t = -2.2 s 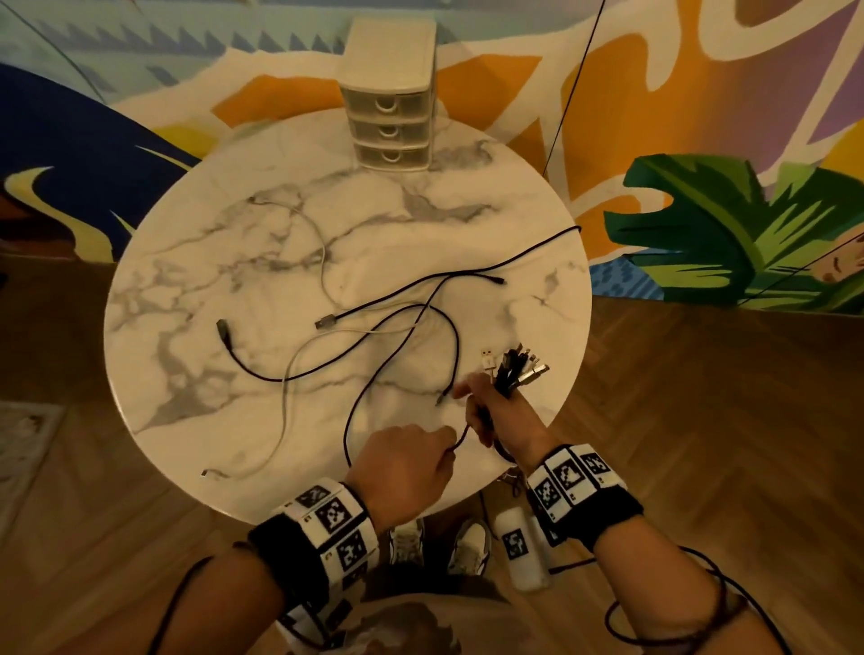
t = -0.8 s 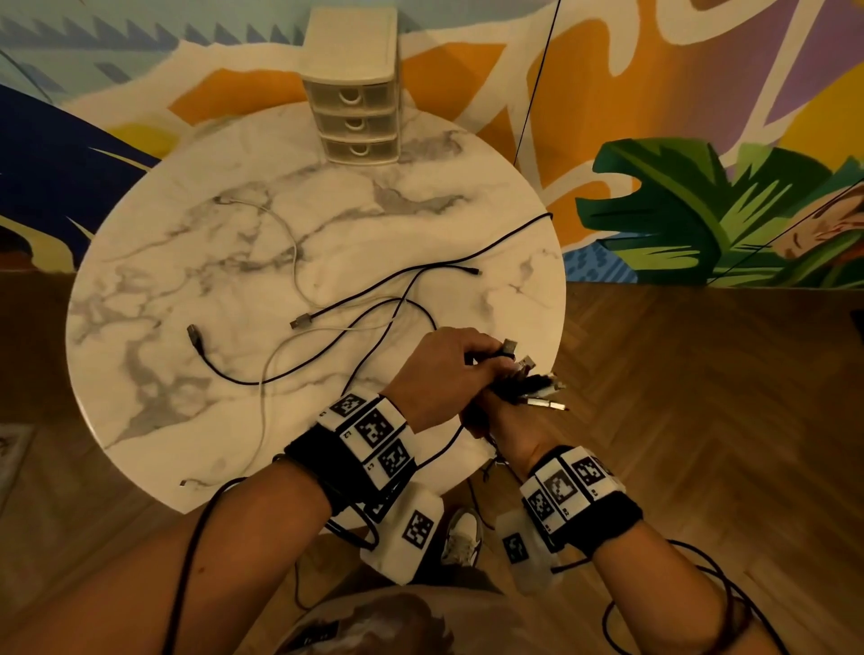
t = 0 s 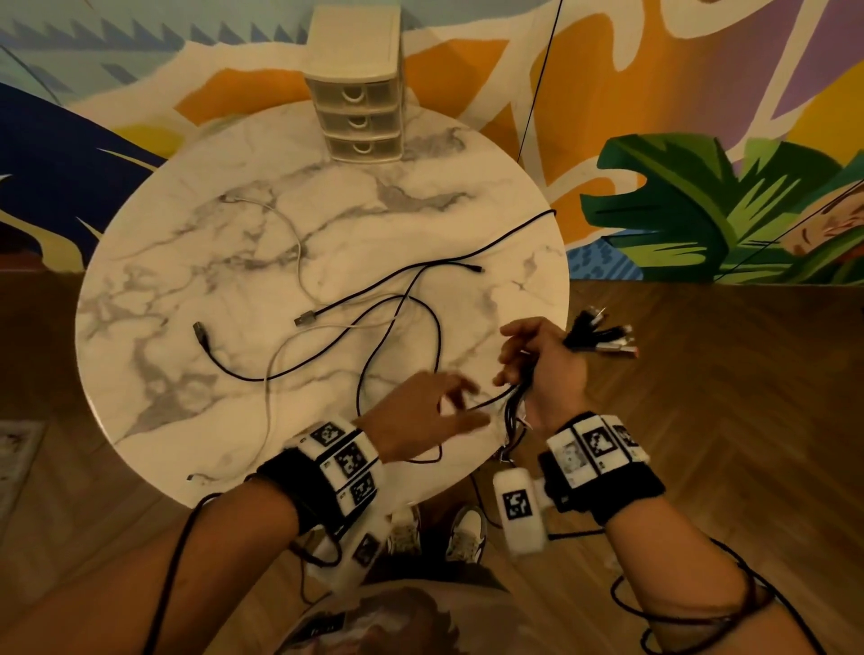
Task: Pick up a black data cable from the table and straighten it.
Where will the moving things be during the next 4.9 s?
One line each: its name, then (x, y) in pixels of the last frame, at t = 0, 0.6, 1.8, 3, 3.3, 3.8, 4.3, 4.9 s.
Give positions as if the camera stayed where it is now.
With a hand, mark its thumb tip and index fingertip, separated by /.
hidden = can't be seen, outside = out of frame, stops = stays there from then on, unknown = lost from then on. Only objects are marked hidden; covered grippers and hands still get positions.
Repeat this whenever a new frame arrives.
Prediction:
bundle of data cables: (547, 358) (496, 357) (610, 326) (831, 417) (863, 382) (783, 330) (741, 360) (821, 281)
black data cable: (360, 389) (402, 436) (478, 342) hidden hidden hidden hidden hidden
left hand: (490, 413)/(483, 395) (427, 362)/(390, 396) (472, 463)/(457, 496) (722, 440)/(752, 407) (829, 421)/outside outside/(836, 372) (829, 355)/(748, 351) outside/(855, 303)
right hand: (531, 341)/(503, 335) (455, 339)/(463, 410) (585, 312)/(583, 331) (836, 361)/(759, 378) (855, 329)/(773, 316) (626, 404)/(642, 432) (657, 395)/(646, 405) (660, 401)/(683, 430)

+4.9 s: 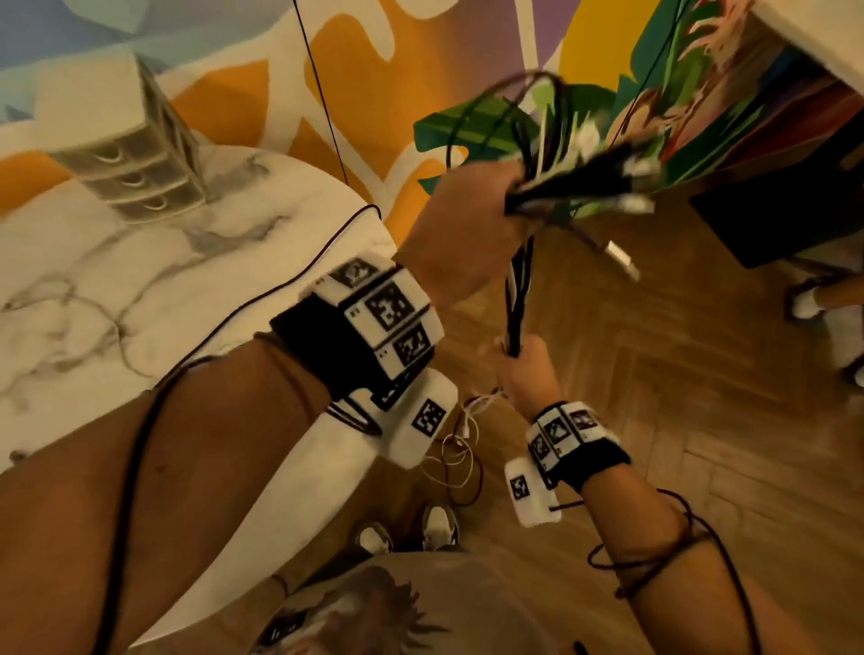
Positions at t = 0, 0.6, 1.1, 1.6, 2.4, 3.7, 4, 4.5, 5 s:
bundle of data cables: (529, 203) (510, 115) (529, 204) (505, 235) (495, 280) (402, 334) (393, 350) (379, 344) (314, 304)
left hand: (539, 201)/(527, 216) (523, 81)/(517, 93) (545, 183)/(544, 176) (485, 228)/(490, 227) (496, 319)/(482, 289) (410, 316)/(404, 292) (177, 372)/(176, 367) (148, 351)/(134, 348) (235, 259)/(258, 252)
right hand: (486, 348)/(505, 367) (567, 306)/(560, 310) (498, 358)/(515, 324) (499, 283)/(485, 295) (444, 265)/(427, 291) (364, 337)/(356, 386) (361, 344)/(347, 393) (342, 331)/(327, 373) (245, 293)/(247, 283)

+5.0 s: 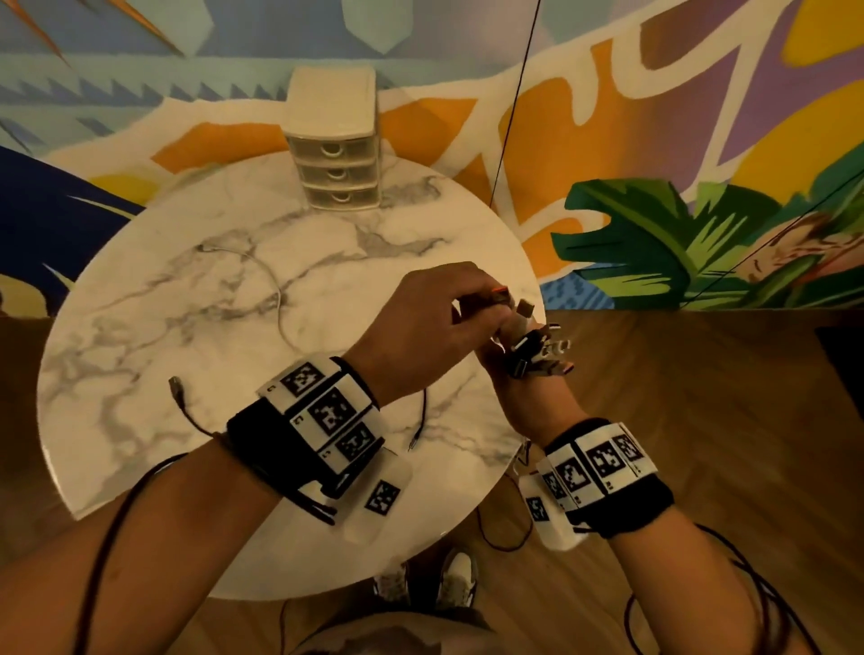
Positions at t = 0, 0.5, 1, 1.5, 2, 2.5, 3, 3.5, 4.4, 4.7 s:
bundle of data cables: (527, 358) (605, 371) (723, 412) (764, 364) (724, 355) (818, 385) (777, 272) (764, 227) (708, 333) (652, 309)
left hand: (507, 308)/(512, 302) (521, 388)/(558, 379) (704, 479)/(731, 408) (813, 397)/(771, 420) outside/(762, 329) outside/(806, 416) (860, 265)/(860, 267) outside (702, 277)/(699, 294) (772, 213)/(757, 265)
right hand: (474, 329)/(463, 315) (561, 326)/(541, 391) (691, 367)/(666, 358) (651, 432)/(648, 438) (700, 484)/(706, 508) (753, 398)/(783, 402) (659, 462)/(682, 477) (659, 461)/(653, 486) (739, 412)/(729, 432) (661, 493)/(675, 492)

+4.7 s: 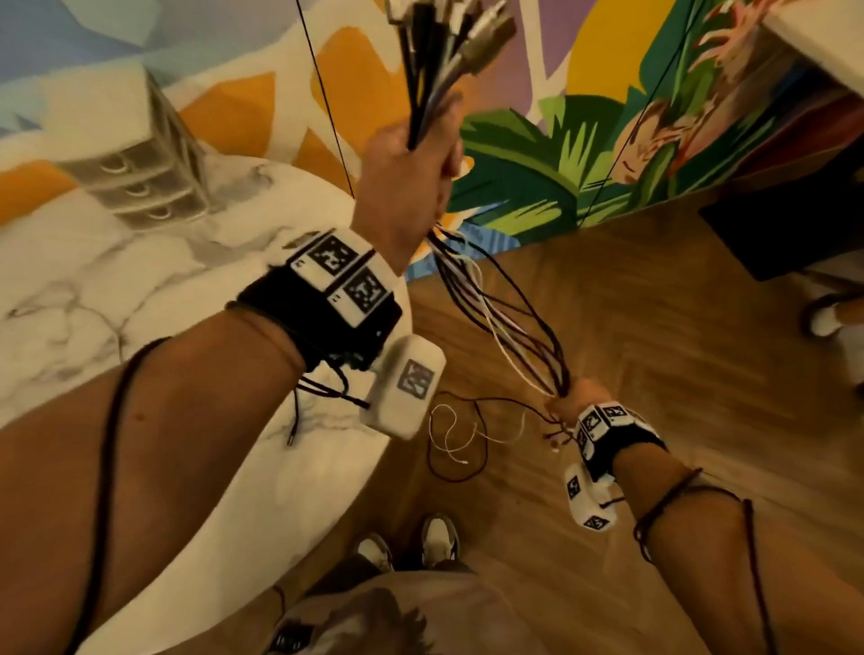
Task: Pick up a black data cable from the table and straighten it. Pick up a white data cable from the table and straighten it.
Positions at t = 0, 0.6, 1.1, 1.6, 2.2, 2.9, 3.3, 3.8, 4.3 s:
bundle of data cables: (452, 236) (502, 289) (438, 321) (447, 366) (365, 403) (332, 401) (321, 408) (380, 347) (362, 344)
black data cable: (186, 422) (186, 422) (186, 422) (186, 422) (186, 422) (236, 453) (285, 444) (234, 403) (286, 402)
left hand: (455, 106)/(452, 162) (497, 316)/(482, 294) (478, 312)/(450, 258) (456, 337)/(454, 329) (266, 468)/(252, 441) (315, 476)/(309, 473) (280, 441)/(287, 442) (208, 413)/(200, 451) (232, 444)/(235, 467)
right hand: (544, 404)/(561, 400) (459, 280)/(436, 293) (375, 310)/(377, 332) (392, 382)/(400, 355) (329, 398)/(325, 456) (308, 391)/(311, 427) (291, 404)/(309, 438) (346, 328)/(330, 347) (330, 338)/(335, 354)

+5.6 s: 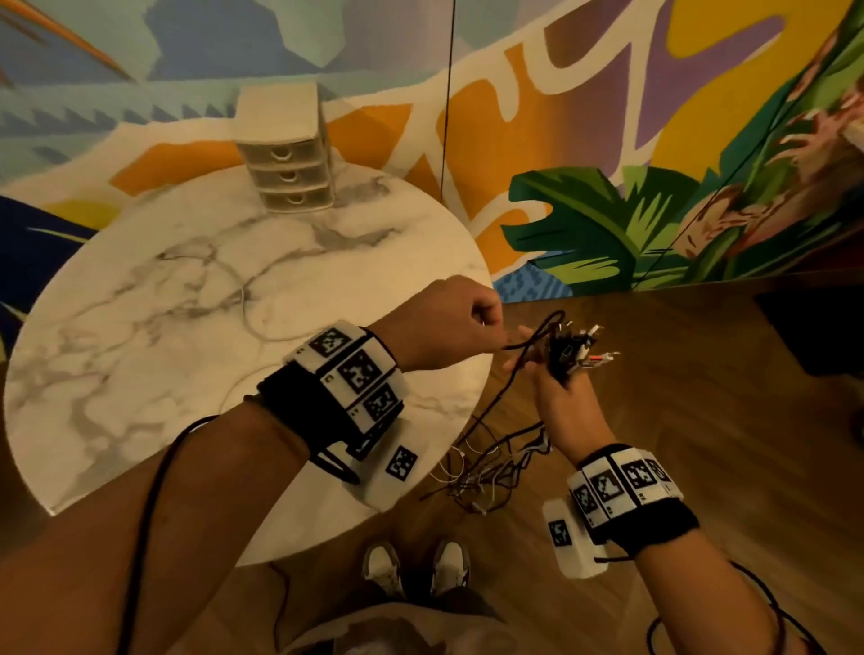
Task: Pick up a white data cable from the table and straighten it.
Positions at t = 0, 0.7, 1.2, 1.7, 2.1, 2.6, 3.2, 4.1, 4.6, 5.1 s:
bundle of data cables: (556, 367) (538, 357) (561, 336) (591, 285) (569, 266) (581, 257) (623, 242) (567, 308) (521, 324) (480, 338)
left hand: (497, 333)/(489, 342) (512, 330)/(520, 339) (507, 354)/(521, 289) (587, 313)/(595, 259) (585, 265)/(571, 287) (653, 188)/(599, 224) (688, 155)/(650, 186) (570, 344)/(561, 324) (535, 283)/(523, 274) (496, 314)/(479, 262)
right hand: (530, 361)/(512, 359) (487, 353)/(490, 392) (517, 298)/(499, 324) (561, 244)/(563, 243) (502, 369)/(519, 387) (537, 413)/(550, 429) (641, 346)/(637, 345) (535, 285)/(508, 310) unknown

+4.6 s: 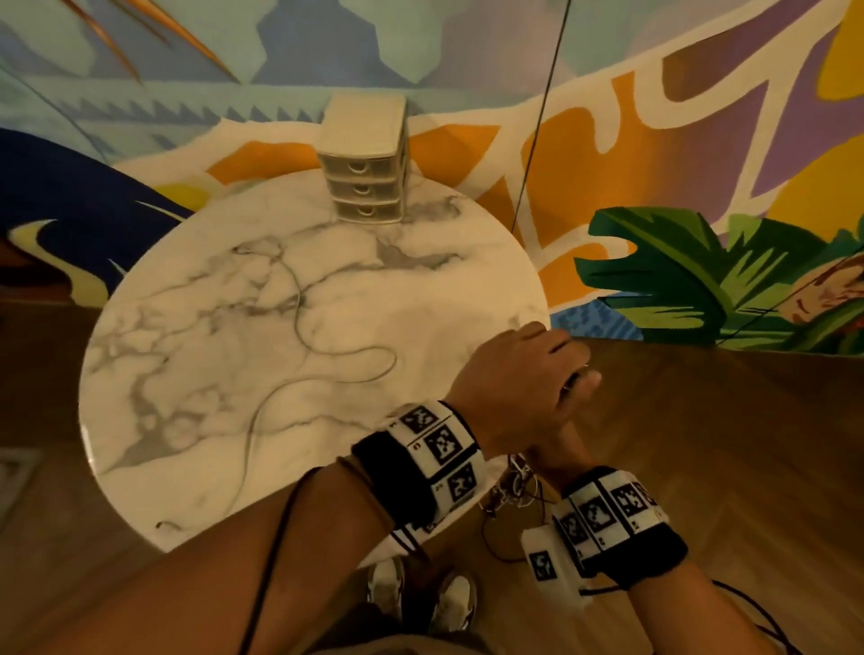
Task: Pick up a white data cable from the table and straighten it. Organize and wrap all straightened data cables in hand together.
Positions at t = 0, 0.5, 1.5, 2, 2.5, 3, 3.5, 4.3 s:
bundle of data cables: (571, 404) (521, 406) (457, 415) (485, 456) (502, 398) (472, 412) (495, 371) (495, 381)
white data cable: (387, 362) (387, 362) (451, 324) (449, 306) (472, 380) (430, 379) (450, 466) (446, 452)
left hand: (594, 375)/(582, 356) (542, 397)/(534, 331) (418, 461)/(419, 455) (436, 312)/(448, 324) (445, 419)/(439, 431) (437, 324)/(450, 340) (456, 383)/(465, 419) (439, 360)/(433, 373)

